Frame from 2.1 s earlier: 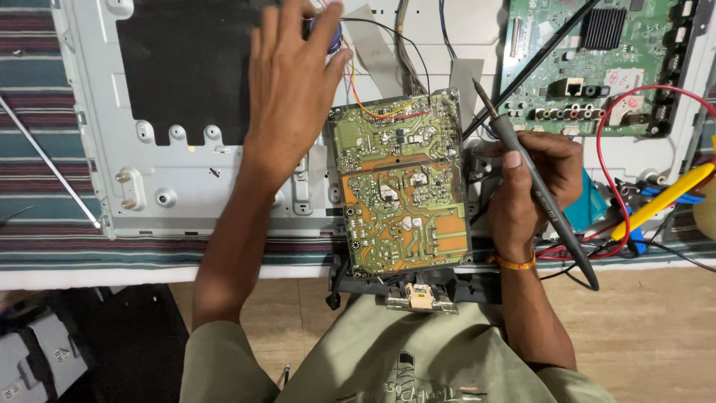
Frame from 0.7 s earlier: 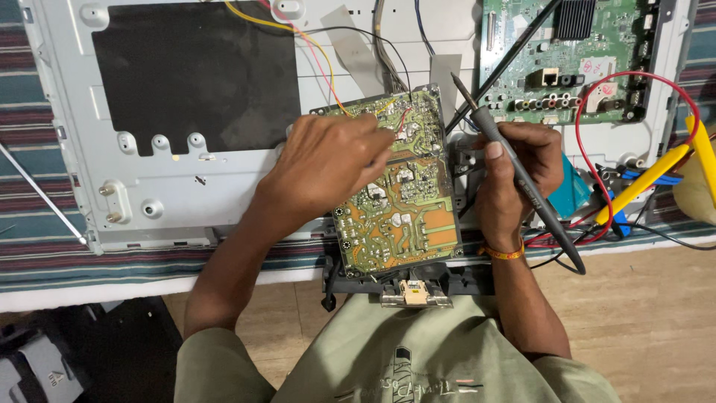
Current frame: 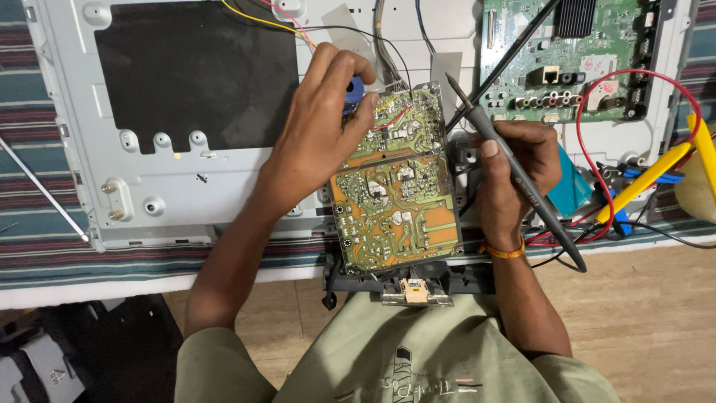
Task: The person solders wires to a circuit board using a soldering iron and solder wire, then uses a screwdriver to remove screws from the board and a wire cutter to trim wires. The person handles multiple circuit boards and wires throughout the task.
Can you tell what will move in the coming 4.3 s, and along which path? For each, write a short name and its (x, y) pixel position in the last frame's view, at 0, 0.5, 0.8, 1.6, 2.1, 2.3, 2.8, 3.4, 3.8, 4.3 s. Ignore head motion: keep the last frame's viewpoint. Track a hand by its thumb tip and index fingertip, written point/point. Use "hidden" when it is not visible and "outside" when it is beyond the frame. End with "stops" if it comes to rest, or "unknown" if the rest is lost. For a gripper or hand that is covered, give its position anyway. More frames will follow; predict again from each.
grey soldering iron: (516, 170) (488, 178) (493, 172) (490, 173) (491, 171) (490, 172) (490, 173) (491, 175) (499, 170) (499, 169)
blue solder wire spool: (352, 90) (373, 118) (393, 139) (374, 123) (377, 118) (378, 119) (377, 119) (378, 120) (378, 119) (299, 71)
left hand: (377, 94)/(367, 77) (388, 111)/(383, 98) (400, 130)/(401, 112) (386, 117)/(387, 95) (389, 112)/(385, 95) (389, 110)/(387, 93) (388, 110)/(385, 94) (388, 112)/(386, 96) (390, 109)/(386, 94) (309, 60)/(302, 55)
right hand: (491, 143)/(503, 135) (455, 148)/(468, 133) (464, 144)/(477, 131) (452, 145)/(465, 134) (450, 143)/(463, 132) (448, 144)/(460, 131) (446, 144)/(459, 131) (450, 144)/(464, 133) (465, 140)/(477, 133) (469, 140)/(481, 132)

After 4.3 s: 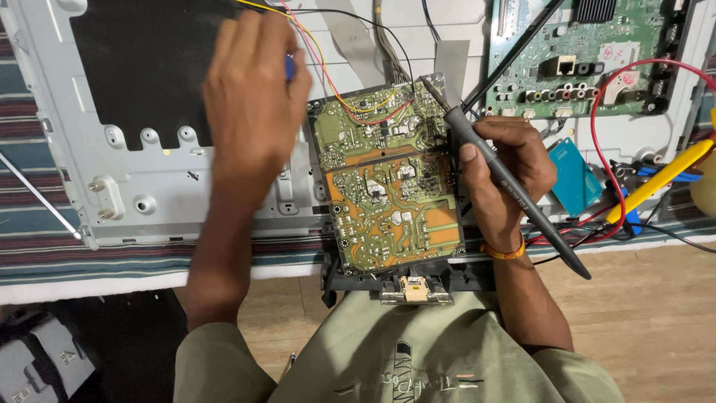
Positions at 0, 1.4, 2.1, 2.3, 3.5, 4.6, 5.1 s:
grey soldering iron: (501, 176) (489, 180) (489, 180) (502, 179) (455, 151) (552, 167) (497, 194)
blue solder wire spool: (288, 67) (233, 92) stops
thin yellow, red and black wires: (315, 47) (303, 37) (305, 40) (303, 35) (290, 58) (297, 48) (311, 34)
left hand: (298, 58)/(289, 54) (385, 90)/(379, 85) (385, 91)/(380, 85) (382, 91)/(377, 84) (394, 125)/(386, 116) (388, 105)/(378, 101) (381, 97)/(377, 91)
right hand: (470, 145)/(483, 135) (450, 147)/(462, 138) (449, 148)/(463, 138) (471, 145)/(483, 134) (416, 124)/(431, 122) (533, 150)/(545, 150) (467, 167)/(489, 153)

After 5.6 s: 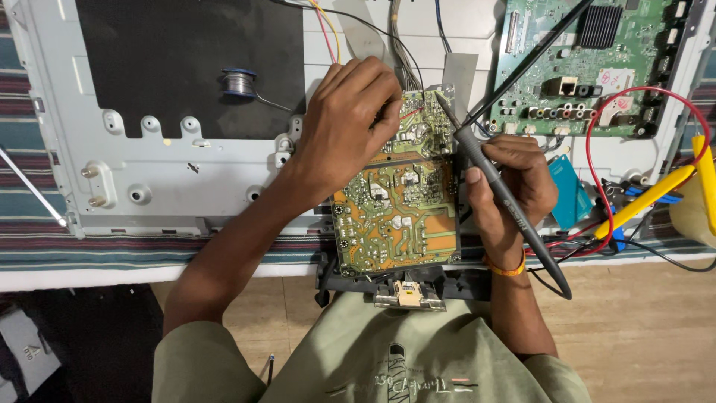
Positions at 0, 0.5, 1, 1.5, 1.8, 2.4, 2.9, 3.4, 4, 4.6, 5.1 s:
grey soldering iron: (502, 195) (489, 192) (489, 191) (487, 192) (489, 195) (512, 187) (523, 185) (530, 185) (533, 184) (533, 187) (541, 195)
left hand: (393, 104)/(389, 101) (394, 103)/(390, 100) (393, 103)/(389, 102) (392, 103)/(390, 102) (393, 103)/(391, 102) (393, 102)/(391, 103) (394, 108)/(390, 107) (395, 110)/(391, 109) (397, 114)/(395, 106) (411, 139)/(406, 121) (412, 142)/(407, 111)
right hand: (474, 164)/(489, 156) (454, 162)/(470, 151) (454, 163)/(470, 150) (451, 163)/(467, 151) (453, 165)/(468, 154) (488, 163)/(504, 155) (506, 164)/(519, 151) (511, 165)/(525, 150) (514, 163)/(529, 148) (511, 163)/(527, 150) (521, 171)/(535, 154)

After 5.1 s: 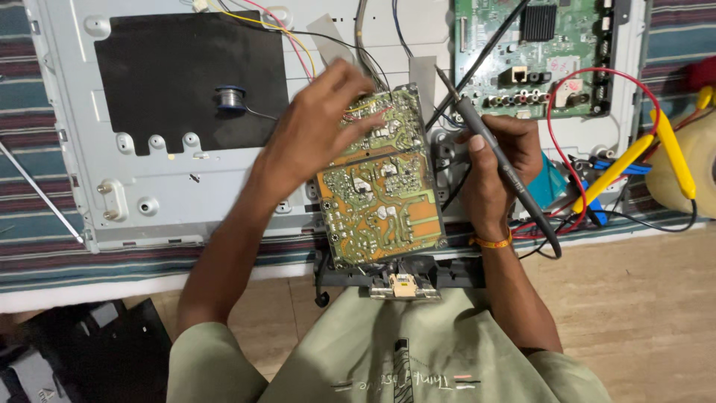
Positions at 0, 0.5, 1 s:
grey soldering iron: (501, 159) outside hidden
left hand: (377, 122)/(369, 94) (399, 163)/(386, 147) outside
right hand: (478, 137)/(491, 123) outside outside

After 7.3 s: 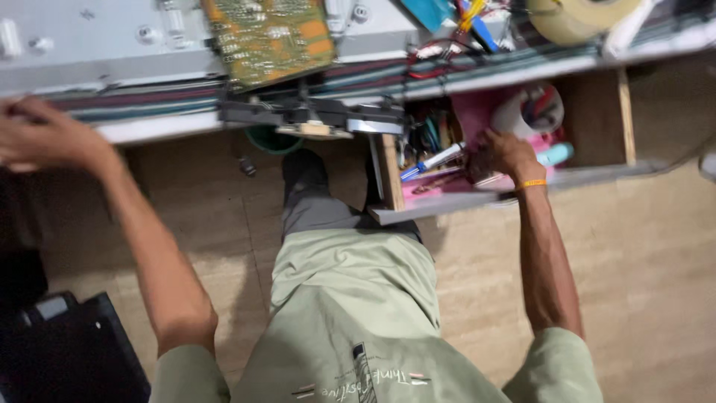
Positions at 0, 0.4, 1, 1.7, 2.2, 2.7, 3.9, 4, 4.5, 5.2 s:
green and orange power circuit board: (271, 34) (271, 34) (271, 34) (271, 34) (271, 34) (271, 34) (271, 34) (271, 34) (286, 2) outside
red-handled paint brush: (456, 179) (481, 169) outside outside outside outside outside stops
wooden drawer with pink lining: (503, 146) (502, 141) (498, 93) stops
left hand: (1, 87)/outside outside outside outside outside outside outside outside outside outside
right hand: (475, 156)/(480, 136) (501, 168)/(515, 158) outside outside outside outside outside outside outside outside

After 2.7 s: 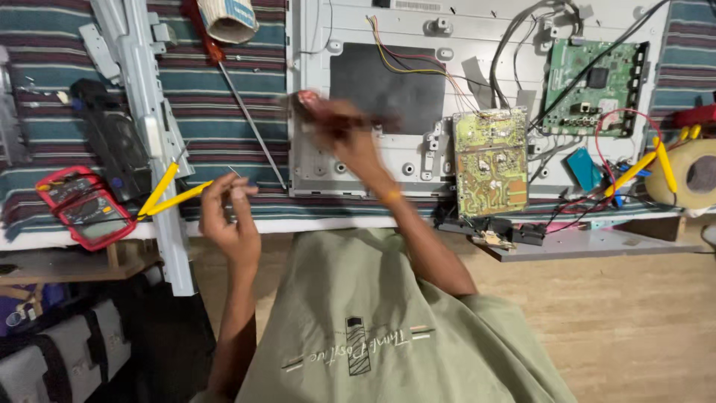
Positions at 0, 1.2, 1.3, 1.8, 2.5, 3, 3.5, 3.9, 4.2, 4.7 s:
green and orange power circuit board: (491, 162) (491, 162) (491, 162) (488, 166) (518, 136) (405, 80) (394, 85) (435, 105) (457, 142) (450, 156)
red-handled paint brush: (324, 112) (261, 124) stops
left hand: (233, 191)/(229, 180) (210, 134)/(189, 123) (218, 133)/(190, 118) (439, 219)/(437, 207) (474, 180)/(488, 169) (367, 101)/(364, 100) (354, 105)/(350, 103) (387, 145)/(383, 142) (393, 169)/(398, 163) (392, 182)/(397, 178)
right hand: (333, 116)/(333, 98) (519, 193)/(530, 184) (539, 206)/(550, 200) (534, 204)/(528, 197) (574, 134)/(580, 112) (485, 80)/(496, 64) (454, 91)/(455, 83) (501, 82)/(488, 88) (546, 60)/(529, 62) (455, 100)/(475, 97)

